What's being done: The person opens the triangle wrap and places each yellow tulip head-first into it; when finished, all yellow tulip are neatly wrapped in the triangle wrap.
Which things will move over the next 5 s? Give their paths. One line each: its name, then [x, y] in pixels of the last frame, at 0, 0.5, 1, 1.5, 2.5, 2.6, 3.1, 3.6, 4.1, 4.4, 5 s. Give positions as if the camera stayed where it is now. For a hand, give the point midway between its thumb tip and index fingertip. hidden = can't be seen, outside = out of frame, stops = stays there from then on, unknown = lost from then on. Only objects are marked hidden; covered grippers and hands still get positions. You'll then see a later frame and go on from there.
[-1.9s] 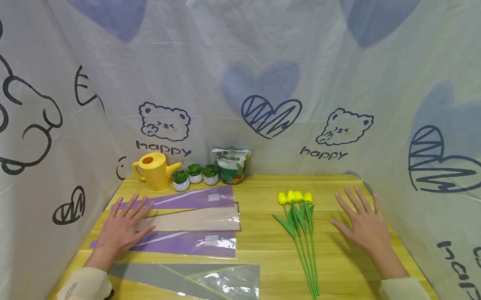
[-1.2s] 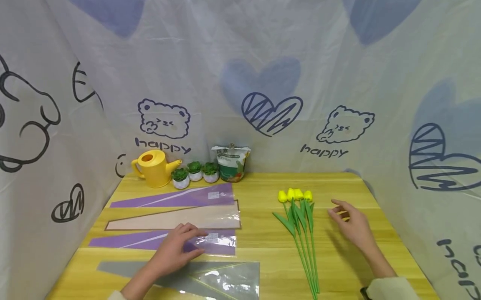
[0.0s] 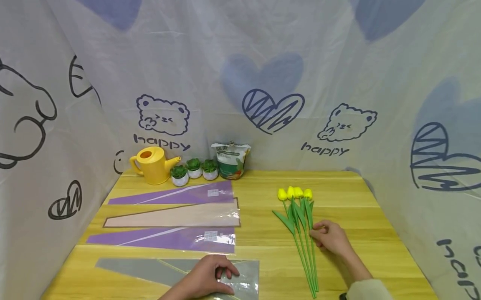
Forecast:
yellow tulip: [311, 229] [310, 228] [311, 228] [310, 228] [325, 223] [328, 223] [331, 237] [318, 245] [295, 244] [284, 247] [276, 247]
left hand: [236, 277] [236, 274] [235, 268] [233, 263] [235, 258] [235, 258] [234, 259] [234, 259] [237, 257] [239, 255] [242, 254]
right hand: [306, 227] [305, 228] [305, 228] [305, 228] [318, 220] [320, 220] [317, 233] [302, 241] [281, 242] [273, 243] [266, 243]

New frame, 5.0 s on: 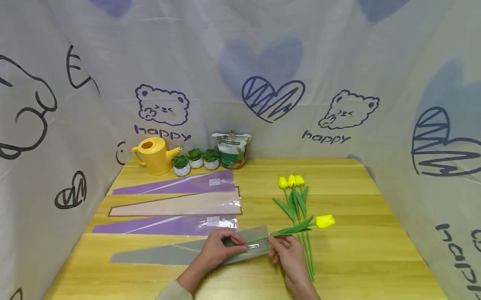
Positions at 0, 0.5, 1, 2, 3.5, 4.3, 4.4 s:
right hand: [266, 231] [264, 230] [265, 234] [297, 214] [299, 223] stops

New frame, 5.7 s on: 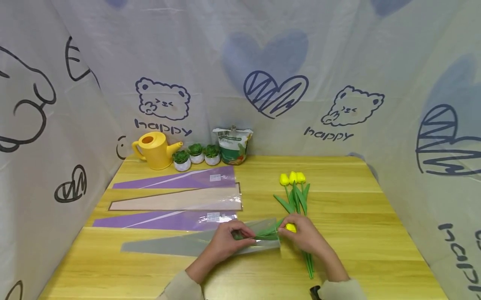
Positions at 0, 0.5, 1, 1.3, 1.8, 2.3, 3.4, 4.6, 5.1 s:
yellow tulip: [248, 238] [244, 237] [241, 236] [241, 236] [235, 237] [231, 239] [222, 241] [219, 244] [217, 243]
right hand: [275, 227] [271, 228] [278, 216] [278, 219] [273, 222] [270, 225] [263, 232] stops

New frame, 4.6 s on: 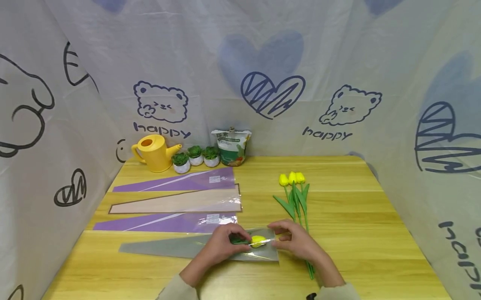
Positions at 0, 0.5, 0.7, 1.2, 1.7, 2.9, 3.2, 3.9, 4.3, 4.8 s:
left hand: [250, 240] [249, 238] [249, 238] [249, 238] [248, 236] [222, 215] [222, 216] [222, 216] [221, 214] [222, 210]
right hand: [266, 230] [265, 233] [265, 233] [265, 233] [267, 230] [304, 216] stops

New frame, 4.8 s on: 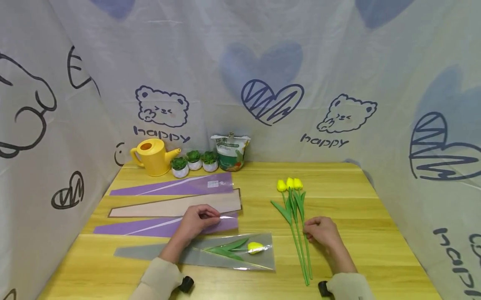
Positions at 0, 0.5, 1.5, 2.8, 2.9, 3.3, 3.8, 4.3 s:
purple triangular flower sleeve: [172, 227] [184, 228] [194, 228] stops
yellow tulip: [303, 218] [304, 217] [308, 209] [312, 204] [312, 204] [316, 203] [317, 203] [302, 209]
left hand: [220, 214] [231, 215] [242, 219] stops
right hand: [300, 224] [300, 224] [302, 213] [301, 204] [301, 204] [306, 203] [306, 203] [289, 209]

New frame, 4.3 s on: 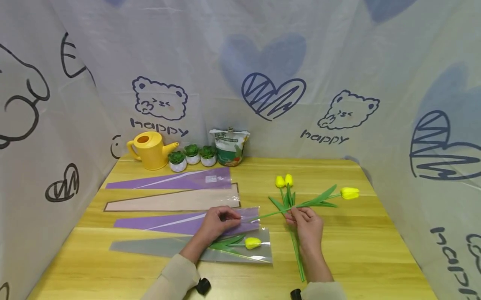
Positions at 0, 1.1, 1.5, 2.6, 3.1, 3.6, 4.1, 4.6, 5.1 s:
yellow tulip: [301, 206] [271, 211] [269, 210] [265, 212] [264, 215] stops
right hand: [288, 205] [260, 211] [257, 211] [254, 214] [255, 214] [282, 204] [292, 200] [290, 207] [291, 209]

